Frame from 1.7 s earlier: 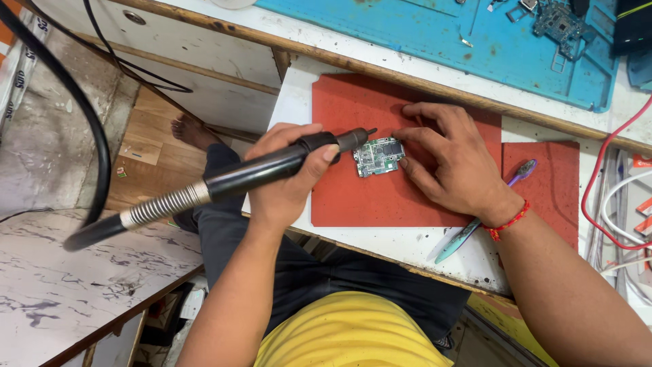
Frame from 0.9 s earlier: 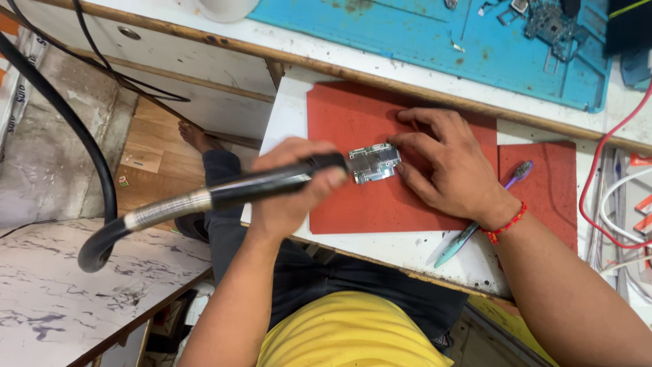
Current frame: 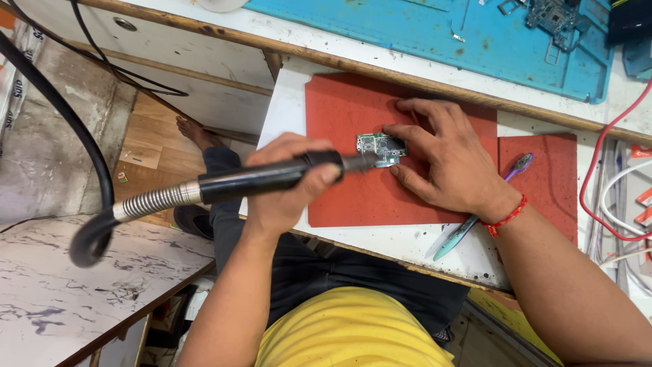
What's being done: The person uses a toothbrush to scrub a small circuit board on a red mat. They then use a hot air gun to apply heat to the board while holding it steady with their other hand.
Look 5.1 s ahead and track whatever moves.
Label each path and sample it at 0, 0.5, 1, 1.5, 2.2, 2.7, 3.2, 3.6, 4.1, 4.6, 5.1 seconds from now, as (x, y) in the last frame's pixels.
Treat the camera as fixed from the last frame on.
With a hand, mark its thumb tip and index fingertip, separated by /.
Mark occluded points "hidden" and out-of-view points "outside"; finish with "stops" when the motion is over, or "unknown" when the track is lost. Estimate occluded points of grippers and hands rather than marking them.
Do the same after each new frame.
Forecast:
black hot air gun: (248, 181) (253, 189) (246, 186) (230, 179) (239, 186) (242, 182) (245, 184) (234, 179) (237, 176) (237, 182) (247, 189)
small green circuit board: (381, 149) (382, 147) (382, 149) (380, 148) (377, 148) (378, 147) (377, 148) (378, 150) (378, 150) (378, 148) (372, 160)
left hand: (338, 170)/(332, 157) (340, 178)/(330, 154) (332, 166)/(322, 149) (315, 152)/(308, 142) (334, 179)/(329, 154) (336, 171)/(327, 146) (339, 171)/(328, 146) (322, 157)/(317, 141) (330, 161)/(322, 158) (328, 163)/(319, 148) (336, 179)/(326, 151)

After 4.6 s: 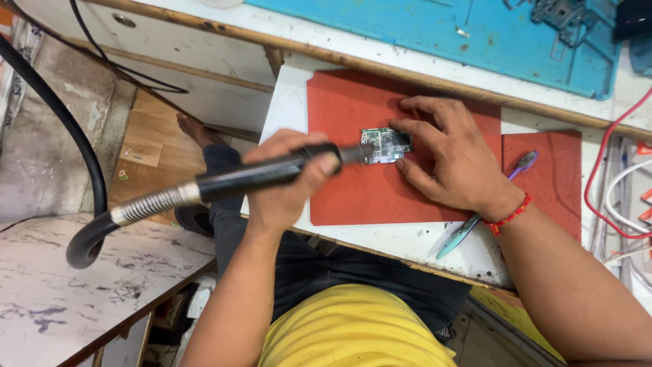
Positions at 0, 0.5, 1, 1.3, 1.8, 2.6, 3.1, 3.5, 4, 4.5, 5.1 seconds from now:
black hot air gun: (244, 178) (256, 186) (267, 188) (262, 186) (244, 185) (248, 183) (256, 187) (244, 182) (253, 179) (244, 181) (263, 186)
small green circuit board: (386, 145) (381, 157) (378, 156) (376, 157) (378, 159) (380, 151) (379, 150) (380, 151) (378, 155) (383, 145) (383, 147)
left hand: (337, 160)/(328, 144) (345, 177)/(335, 148) (355, 188)/(348, 161) (349, 186)/(340, 156) (333, 157)/(319, 143) (340, 166)/(334, 156) (347, 183)/(336, 156) (327, 149)/(317, 140) (333, 147)/(319, 131) (324, 146)/(311, 133) (353, 179)/(339, 154)

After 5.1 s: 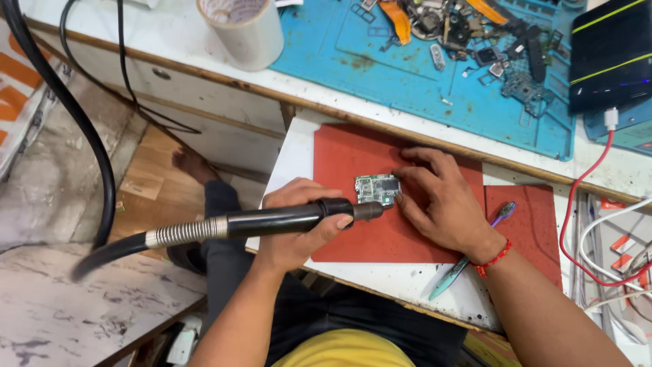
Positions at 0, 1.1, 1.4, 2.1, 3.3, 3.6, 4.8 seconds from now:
black hot air gun: (267, 221) (258, 214) (257, 209) (263, 210) (248, 211) (252, 209) (245, 204)
left hand: (351, 220)/(339, 195) (341, 201)/(329, 183) (333, 190)/(323, 173) (344, 194)/(329, 179) (322, 181)/(313, 173) (332, 195)/(323, 182) (322, 182)/(314, 171)

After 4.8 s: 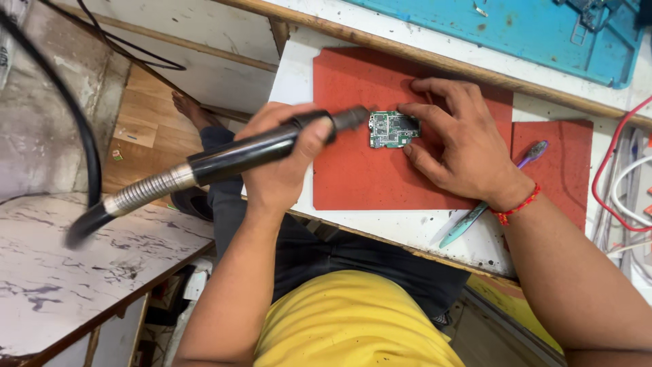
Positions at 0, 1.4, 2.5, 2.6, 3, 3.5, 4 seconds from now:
black hot air gun: (239, 156) (251, 166) (242, 157) (258, 170) (252, 160) stops
small green circuit board: (393, 129) (392, 128) (391, 131) (387, 133) (387, 133) (382, 138) (382, 139)
left hand: (326, 126)/(317, 115) (351, 148)/(338, 129) (323, 124)/(312, 109) (349, 153)/(337, 127) (338, 131)/(321, 109) stops

